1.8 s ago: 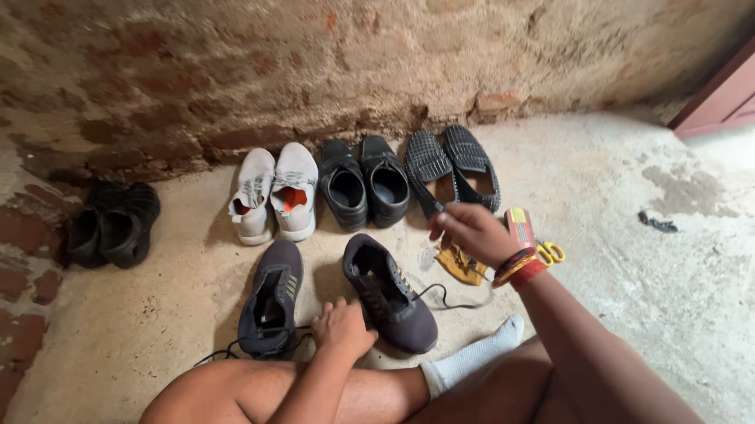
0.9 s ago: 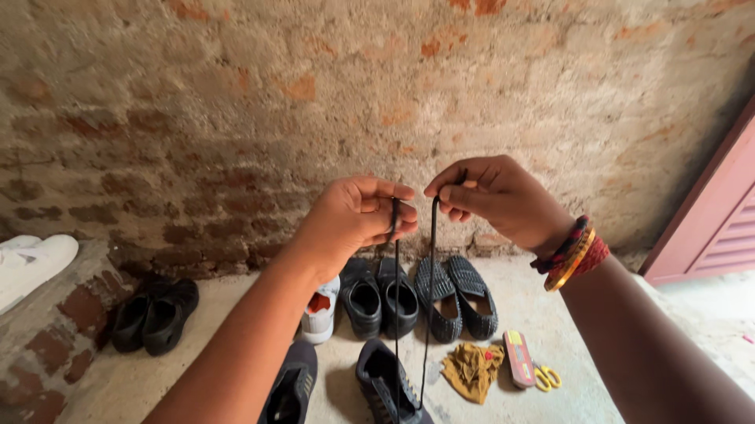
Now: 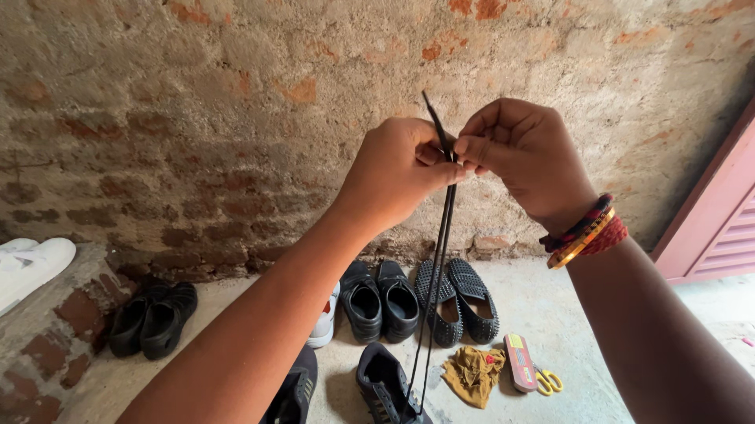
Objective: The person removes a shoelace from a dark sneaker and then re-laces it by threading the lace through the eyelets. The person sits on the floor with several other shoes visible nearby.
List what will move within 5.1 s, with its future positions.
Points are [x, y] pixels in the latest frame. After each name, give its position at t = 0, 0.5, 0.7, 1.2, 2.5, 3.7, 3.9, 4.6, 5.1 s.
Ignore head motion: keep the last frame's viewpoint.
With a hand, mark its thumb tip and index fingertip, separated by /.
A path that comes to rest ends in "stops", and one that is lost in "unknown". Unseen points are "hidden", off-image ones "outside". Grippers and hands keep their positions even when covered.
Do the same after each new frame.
dark navy sneaker: [390, 389] [390, 389] [390, 389] [402, 412] [401, 419] [386, 391] [384, 390] [393, 409] [393, 409]
black shoelace: [442, 247] [422, 256] [383, 263] outside [389, 340] [412, 245] [413, 247] [427, 268] [417, 279]
left hand: [465, 171]/[453, 165] [429, 138]/[429, 145] [370, 153]/[376, 172] [393, 379]/[392, 379] [402, 289]/[405, 301] [419, 129]/[427, 131] [424, 128]/[435, 132] [449, 166]/[447, 192] [437, 176]/[438, 191]
right hand: [463, 144]/[462, 139] [458, 257]/[445, 252] [433, 377]/[426, 369] outside [422, 418]/[424, 412] outside/[433, 417] [432, 423]/[433, 416] [416, 338]/[401, 325] [447, 195]/[435, 204]

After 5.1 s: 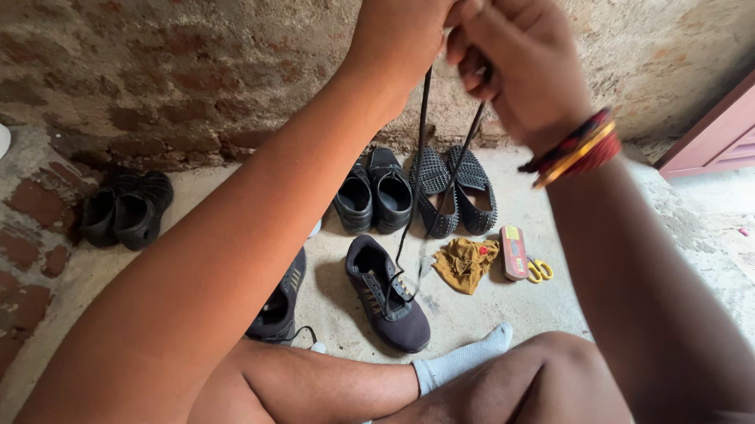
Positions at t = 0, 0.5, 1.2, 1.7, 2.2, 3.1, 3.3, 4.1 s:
black shoelace: [422, 153] [486, 214] [413, 299] [479, 290] [481, 294] [475, 292] [475, 291] [364, 294]
left hand: outside/[462, 15] [362, 101]/[376, 111] [391, 286]/[363, 289] [386, 285]/[368, 291] [381, 287]/[367, 294] [376, 297]/[370, 304] [378, 301]/[369, 307] [347, 287]/[343, 290]
right hand: [478, 15]/[458, 34] [576, 43]/[570, 73] [419, 303]/[414, 301] [406, 302]/[403, 300] [406, 293]/[403, 290] [388, 300]/[387, 295] [389, 300]/[387, 295] [400, 289]/[411, 284]

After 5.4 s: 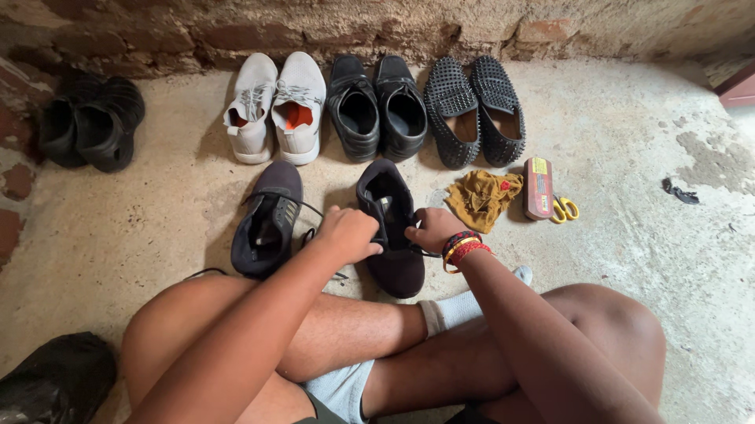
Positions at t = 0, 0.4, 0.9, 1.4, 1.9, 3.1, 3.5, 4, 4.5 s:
black shoelace: [311, 208] [357, 229] [332, 217] [307, 234] [337, 234] [326, 205] [371, 189] [347, 230] [356, 264]
left hand: [379, 248]/[367, 238] [340, 224]/[333, 230] [282, 192]/[276, 200] [373, 262]/[363, 250] [360, 202]/[360, 206] [315, 157]/[332, 163] [351, 175]/[364, 181] [328, 161]/[348, 149] [388, 213]/[391, 211]
right hand: [409, 232]/[422, 227] [411, 232]/[423, 228] [411, 231]/[421, 227] [411, 231]/[423, 226] [411, 230]/[422, 226] [391, 201]/[381, 200] [391, 202]/[380, 211] [376, 269]/[368, 273] [407, 227]/[429, 232]

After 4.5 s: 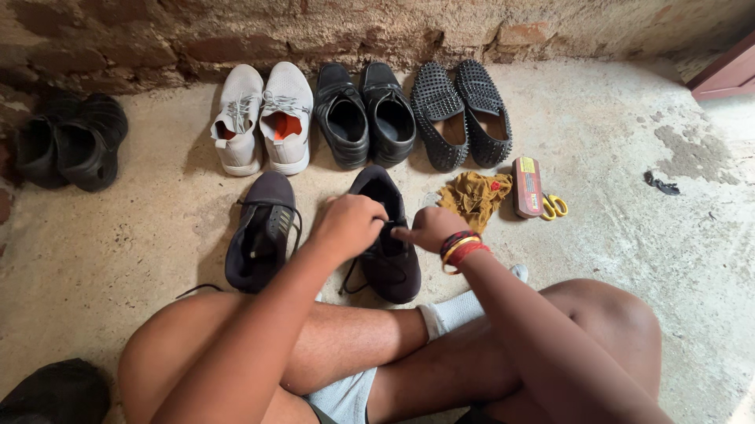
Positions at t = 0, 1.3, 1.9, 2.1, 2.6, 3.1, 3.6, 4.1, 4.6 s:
black shoelace: [350, 274] [323, 240] [434, 211] [456, 205] [384, 256] [427, 216] [436, 215] [407, 240] [412, 241]
left hand: [379, 220]/[383, 219] [394, 237]/[399, 238] [387, 255]/[395, 237] [382, 252]/[394, 239] [365, 239]/[381, 244] [361, 240]/[374, 244] [363, 239]/[378, 238] [366, 223]/[346, 227] [376, 230]/[353, 232]
right hand: [400, 233]/[422, 236] [411, 242]/[417, 242] [511, 165]/[505, 168] [554, 164]/[548, 166] [405, 257]/[412, 245] [517, 160]/[510, 164] [514, 160]/[504, 158] [405, 250]/[430, 250] [410, 245]/[425, 252]

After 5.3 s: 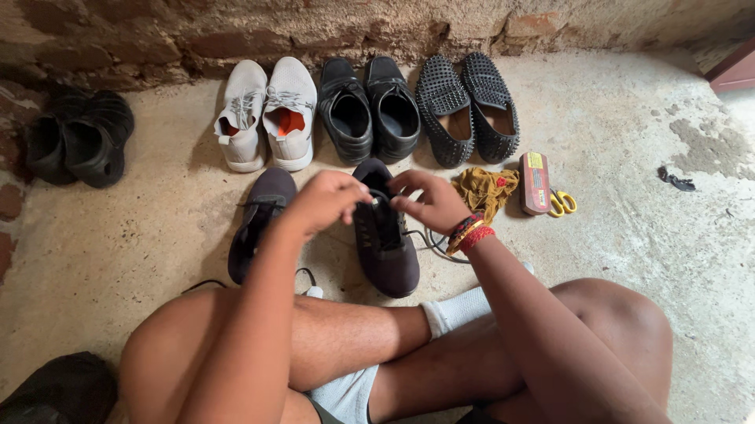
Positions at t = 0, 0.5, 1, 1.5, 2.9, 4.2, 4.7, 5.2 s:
dark navy sneaker: [386, 233] [386, 233] [386, 233] [386, 233] [390, 232] [391, 231] [397, 223] [396, 221]
black shoelace: [407, 218] [377, 188] [367, 187] [306, 234] [420, 243] [403, 222] [430, 192] [516, 174]
left hand: [363, 190]/[367, 201] [317, 153]/[332, 159] [319, 170]/[336, 157] [272, 130]/[287, 125] [397, 225]/[396, 224] [396, 226]/[395, 219] [382, 226]/[394, 227] [377, 226]/[388, 229]
right hand: [397, 206]/[395, 191] [409, 222]/[404, 203] [381, 215]/[377, 236] [359, 277]/[333, 271] [411, 229]/[411, 227] [409, 228]/[410, 223] [472, 167]/[464, 169] outside/[753, 132]

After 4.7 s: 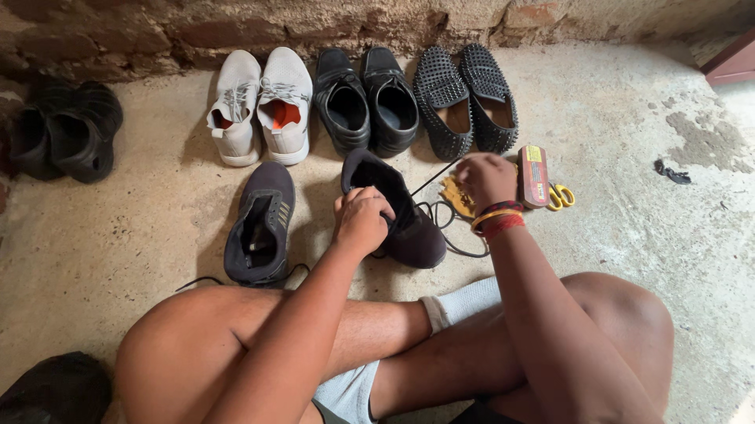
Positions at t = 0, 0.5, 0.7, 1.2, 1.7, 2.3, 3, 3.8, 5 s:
dark navy sneaker: [394, 216] [392, 214] [388, 219] [380, 227] [383, 228] [383, 226] [387, 229] [384, 227] [377, 225]
black shoelace: [427, 185] [513, 167] [525, 185] [505, 197] [435, 220] [429, 207] [447, 207] [415, 211] [465, 195]
left hand: [379, 219]/[391, 221] [374, 220]/[384, 223] [366, 223]/[377, 228] [355, 222]/[371, 224] [366, 216]/[373, 214] [376, 223]/[377, 217] [390, 201]/[385, 191] [388, 194]/[389, 191] [360, 215]/[355, 220]
right hand: [469, 160]/[461, 162] outside/[749, 126] outside [733, 103]/[722, 101] [439, 194]/[436, 189] [455, 202]/[444, 204] [495, 157]/[483, 161] [429, 204]/[441, 200] [382, 227]/[379, 223]

